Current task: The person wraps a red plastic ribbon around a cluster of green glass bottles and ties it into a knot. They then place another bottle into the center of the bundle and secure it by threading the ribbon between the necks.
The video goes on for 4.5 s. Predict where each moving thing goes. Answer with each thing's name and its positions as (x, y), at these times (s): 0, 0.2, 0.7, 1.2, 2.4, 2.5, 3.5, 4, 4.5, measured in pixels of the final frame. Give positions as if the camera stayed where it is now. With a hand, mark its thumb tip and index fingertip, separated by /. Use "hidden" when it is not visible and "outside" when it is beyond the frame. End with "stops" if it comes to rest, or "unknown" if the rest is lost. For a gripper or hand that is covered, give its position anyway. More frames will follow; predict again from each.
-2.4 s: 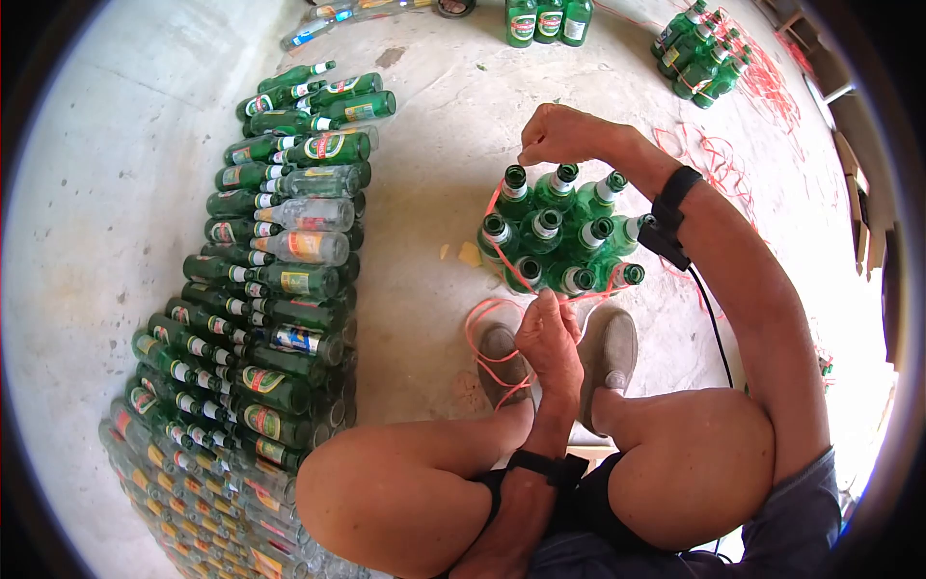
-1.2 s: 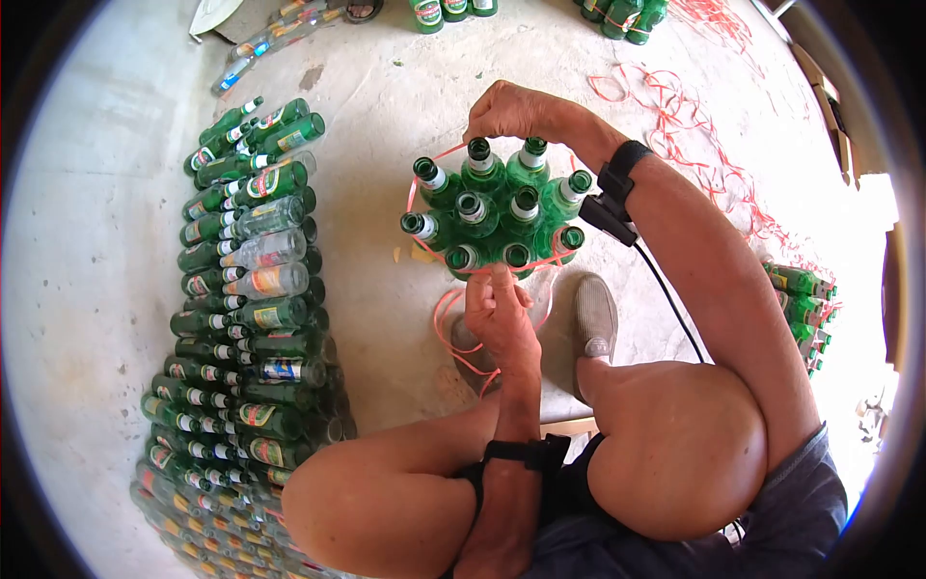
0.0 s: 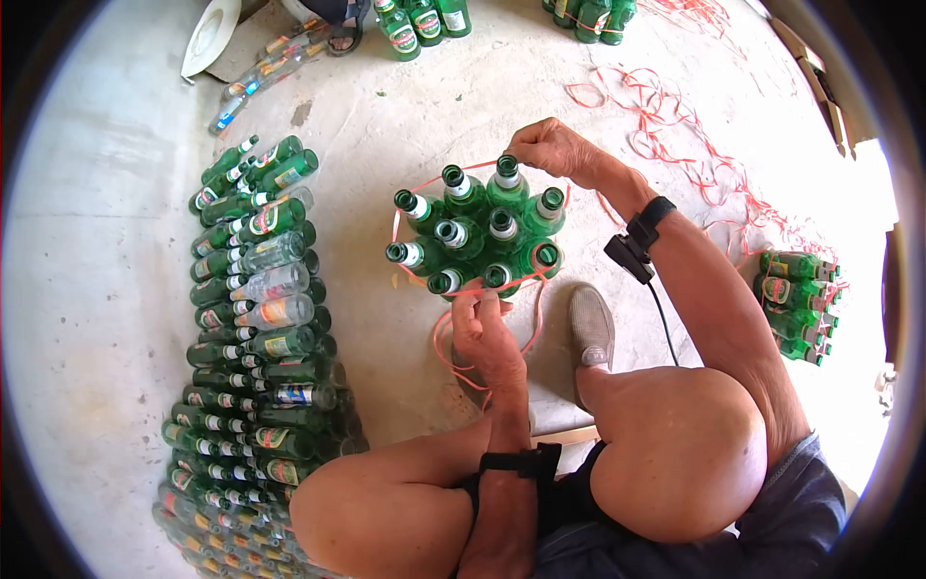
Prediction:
red plastic ribbon: (480, 291) (482, 291) (489, 291) (482, 293) (485, 290) (486, 293) (565, 274) stops
left hand: (491, 290)/(484, 278) (503, 296)/(485, 279) (548, 279)/(484, 263) (557, 268)/(486, 260) (547, 289)/(489, 282) (542, 297)/(500, 296) (566, 206)/(554, 175) (565, 206)/(554, 180) (565, 207)/(550, 185)
right hand: (506, 156)/(510, 167) (518, 160)/(519, 168) (529, 168)/(528, 176) (532, 170)/(531, 179) (531, 174)/(532, 189) (531, 174)/(533, 189) (534, 178)/(531, 187) (537, 175)/(546, 188) (538, 176)/(540, 188)

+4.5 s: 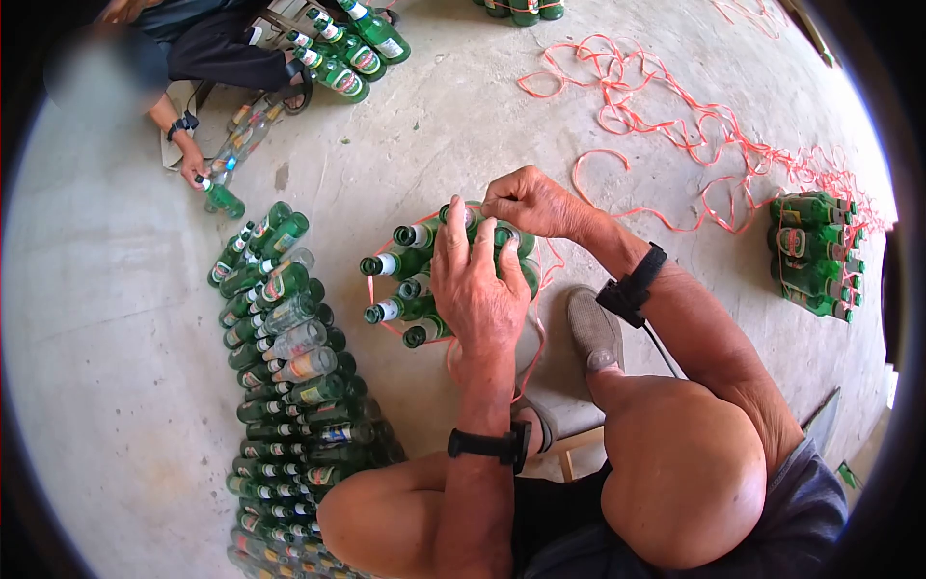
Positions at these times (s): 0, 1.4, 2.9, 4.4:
red plastic ribbon: (534, 301) (534, 309) (511, 327) (470, 334)
left hand: (508, 242)/(490, 223) (510, 242)/(492, 228) (474, 271)/(472, 237) (508, 328)/(489, 307)
right hand: (485, 208)/(492, 218) (528, 253)/(538, 251) (517, 313)/(528, 280) (515, 313)/(532, 300)

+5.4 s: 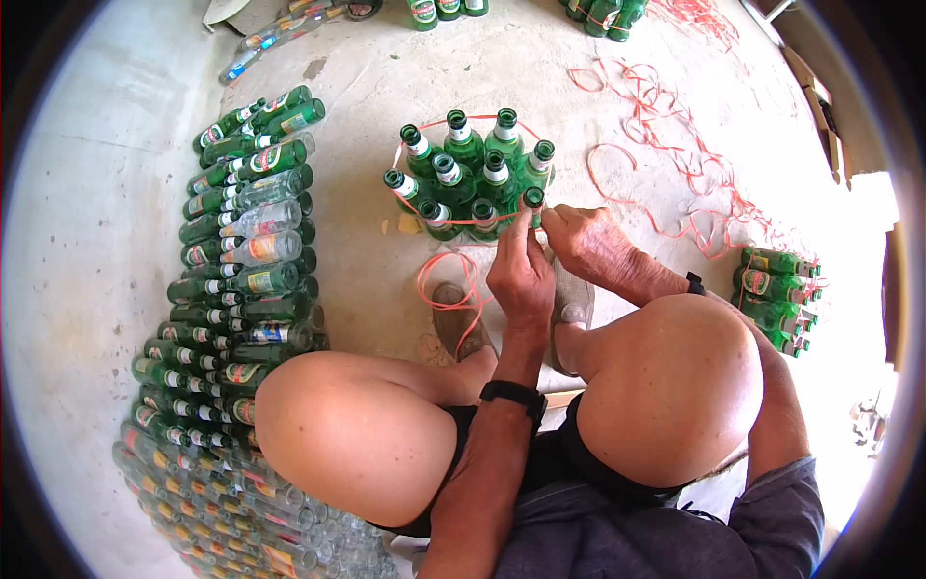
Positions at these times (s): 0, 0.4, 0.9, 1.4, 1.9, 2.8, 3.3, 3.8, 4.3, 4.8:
left hand: (527, 228)/(527, 207) (537, 238)/(545, 207) (541, 233)/(549, 209) (539, 223)/(540, 210) (540, 214)/(544, 210) (530, 208)/(534, 213) (531, 205)/(535, 212) (534, 201)/(526, 194) (555, 199)/(533, 184) (558, 203)/(536, 184)
right hand: (558, 236)/(558, 230) (557, 243)/(559, 238) (554, 241)/(560, 246) (560, 243)/(568, 249) (539, 200)/(539, 195) (529, 174)/(543, 178) (535, 171)/(550, 180) (543, 174)/(552, 175) (552, 178)/(562, 184) (554, 182)/(563, 189)

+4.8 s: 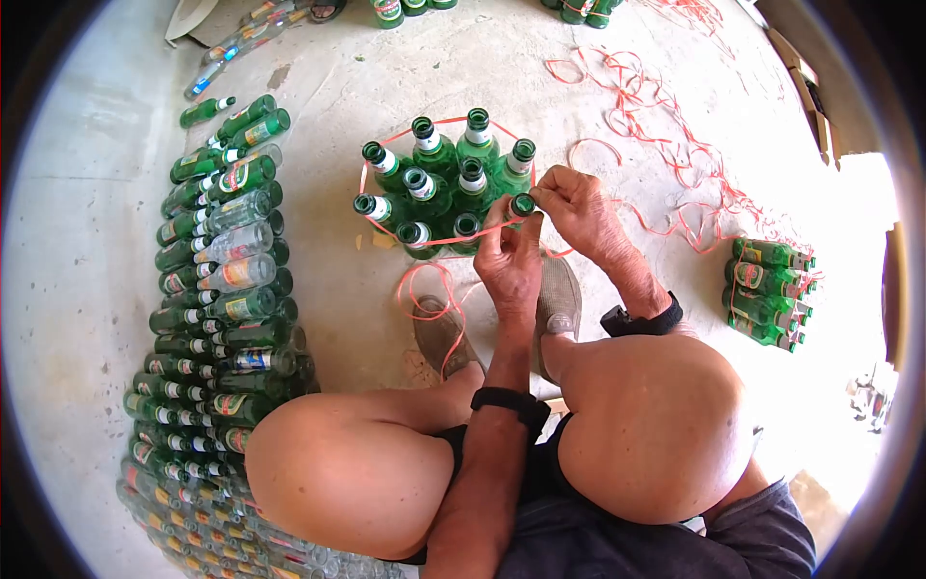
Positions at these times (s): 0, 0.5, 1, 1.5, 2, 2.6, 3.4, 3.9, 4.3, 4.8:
left hand: (540, 216)/(514, 196) (538, 217)/(516, 199) (538, 217)/(518, 201) (536, 217)/(519, 200) (536, 219)/(515, 200) (528, 215)/(516, 200) (525, 219)/(507, 197) (519, 224)/(503, 198) (506, 247)/(516, 238) (511, 246)/(525, 260)
right hand: (534, 194)/(545, 201) (537, 194)/(544, 200) (539, 194)/(546, 201) (539, 197)/(547, 203) (542, 202)/(546, 208) (546, 213)/(551, 216) (542, 244)/(540, 237) (537, 262)/(537, 257) (533, 279)/(529, 273) (534, 311)/(524, 300)

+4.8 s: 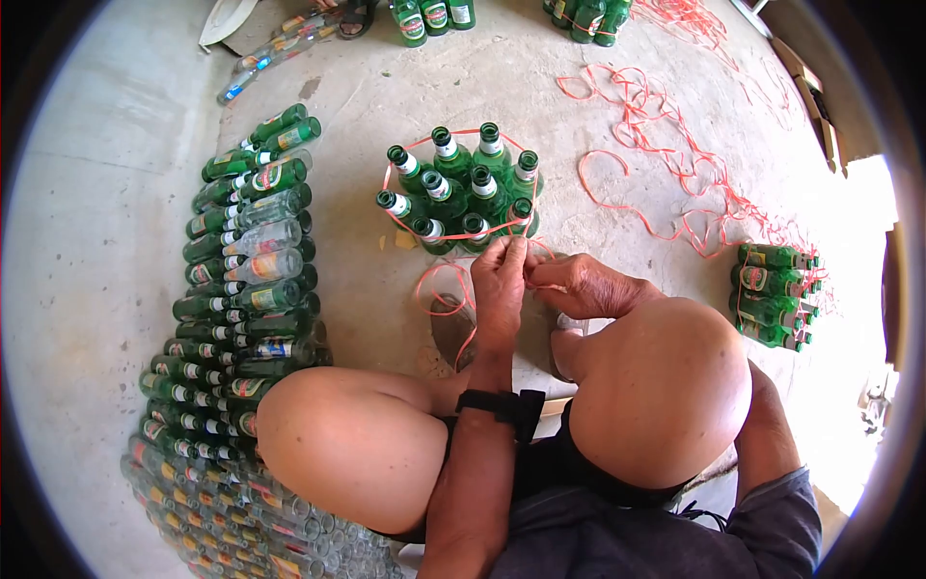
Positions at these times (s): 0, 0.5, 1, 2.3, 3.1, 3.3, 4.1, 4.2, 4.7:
red plastic ribbon: (489, 232) (491, 230) (493, 232) (471, 237) (466, 237) (467, 237) (473, 234) stops
left hand: (520, 238)/(533, 250) (518, 238)/(526, 249) (519, 239)/(525, 245) (491, 238)/(489, 238) (486, 236)/(494, 243) (491, 232)/(505, 237) (501, 222)/(515, 220) (502, 222)/(515, 219) (502, 221)/(510, 212)
right hand: (540, 297)/(531, 287) (552, 309)/(548, 307) (558, 262)/(559, 262) (513, 216)/(512, 219) (499, 211)/(497, 214) (495, 210)/(489, 219) (508, 207)/(485, 212) (503, 207)/(485, 209) (506, 206)/(504, 203)

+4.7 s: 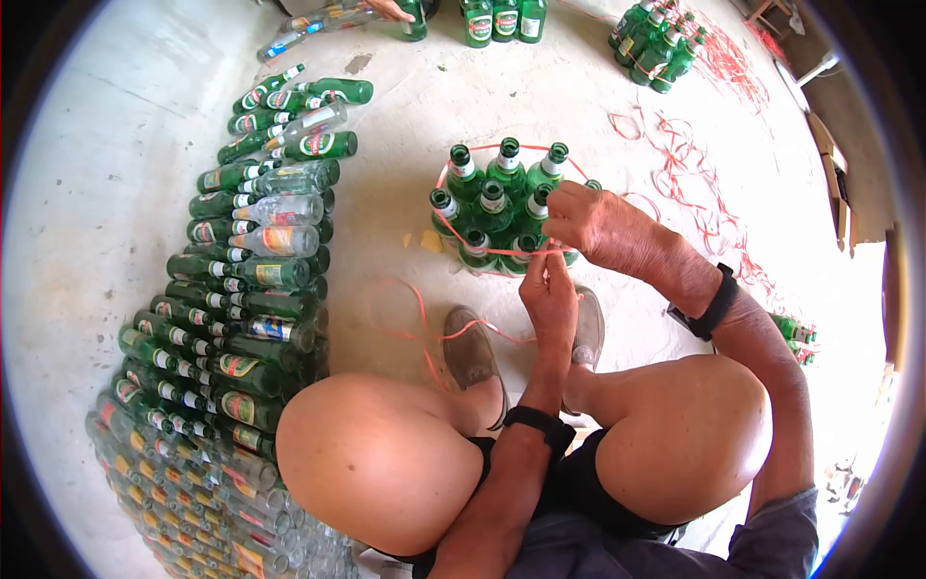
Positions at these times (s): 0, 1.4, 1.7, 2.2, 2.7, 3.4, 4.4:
left hand: (556, 249)/(563, 241) (563, 247)/(565, 235) (562, 248)/(564, 234) (570, 235)/(565, 229) (561, 225)/(567, 234) (559, 231)/(569, 236) (558, 233)/(566, 237)
right hand: (569, 237)/(571, 234) (561, 193)/(563, 191) (556, 186)/(554, 183) (553, 177)/(546, 176) (553, 180)/(548, 184) (552, 179)/(546, 182) (545, 174)/(554, 178)

